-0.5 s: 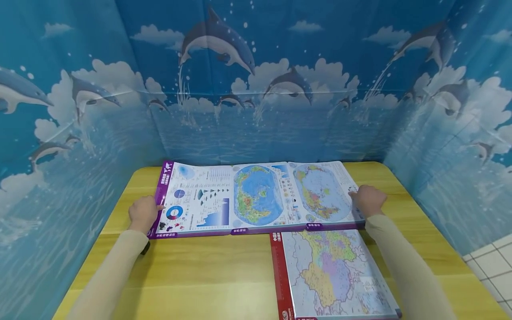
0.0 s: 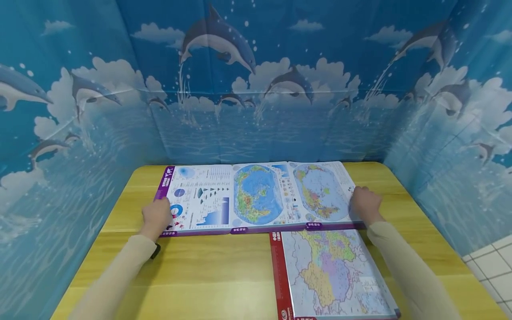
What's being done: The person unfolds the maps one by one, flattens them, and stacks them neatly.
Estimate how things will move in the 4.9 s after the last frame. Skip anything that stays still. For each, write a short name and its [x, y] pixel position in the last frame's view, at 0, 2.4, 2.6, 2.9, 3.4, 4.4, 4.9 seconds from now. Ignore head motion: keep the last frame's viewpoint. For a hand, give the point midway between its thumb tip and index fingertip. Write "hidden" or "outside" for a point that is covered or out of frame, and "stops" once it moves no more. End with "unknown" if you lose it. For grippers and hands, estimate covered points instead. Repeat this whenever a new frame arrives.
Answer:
red-edged folding China map: [328, 269] [334, 275] [317, 263] [289, 244] [269, 230] [267, 222] [274, 209]
left hand: [176, 211] [287, 281] [272, 268] [253, 248] [238, 236] [225, 226] [188, 219]

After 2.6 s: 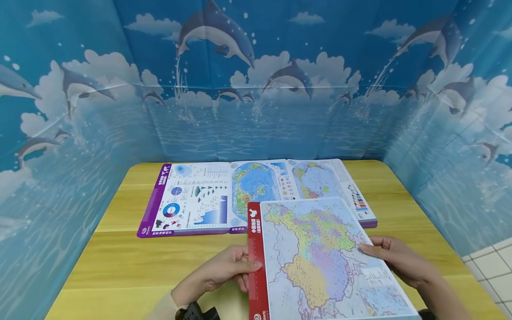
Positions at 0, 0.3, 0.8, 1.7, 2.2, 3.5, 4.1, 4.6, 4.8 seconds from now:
red-edged folding China map: [318, 260] [289, 241] [268, 228] [266, 219] [273, 206] [265, 219] [264, 213] [260, 195] [259, 195]
left hand: [271, 266] [252, 246] [236, 235] [222, 225] [185, 217] [144, 223] [156, 219] [158, 207] [158, 207]
right hand: [365, 249] [341, 240] [319, 229] [313, 219] [350, 210] unknown

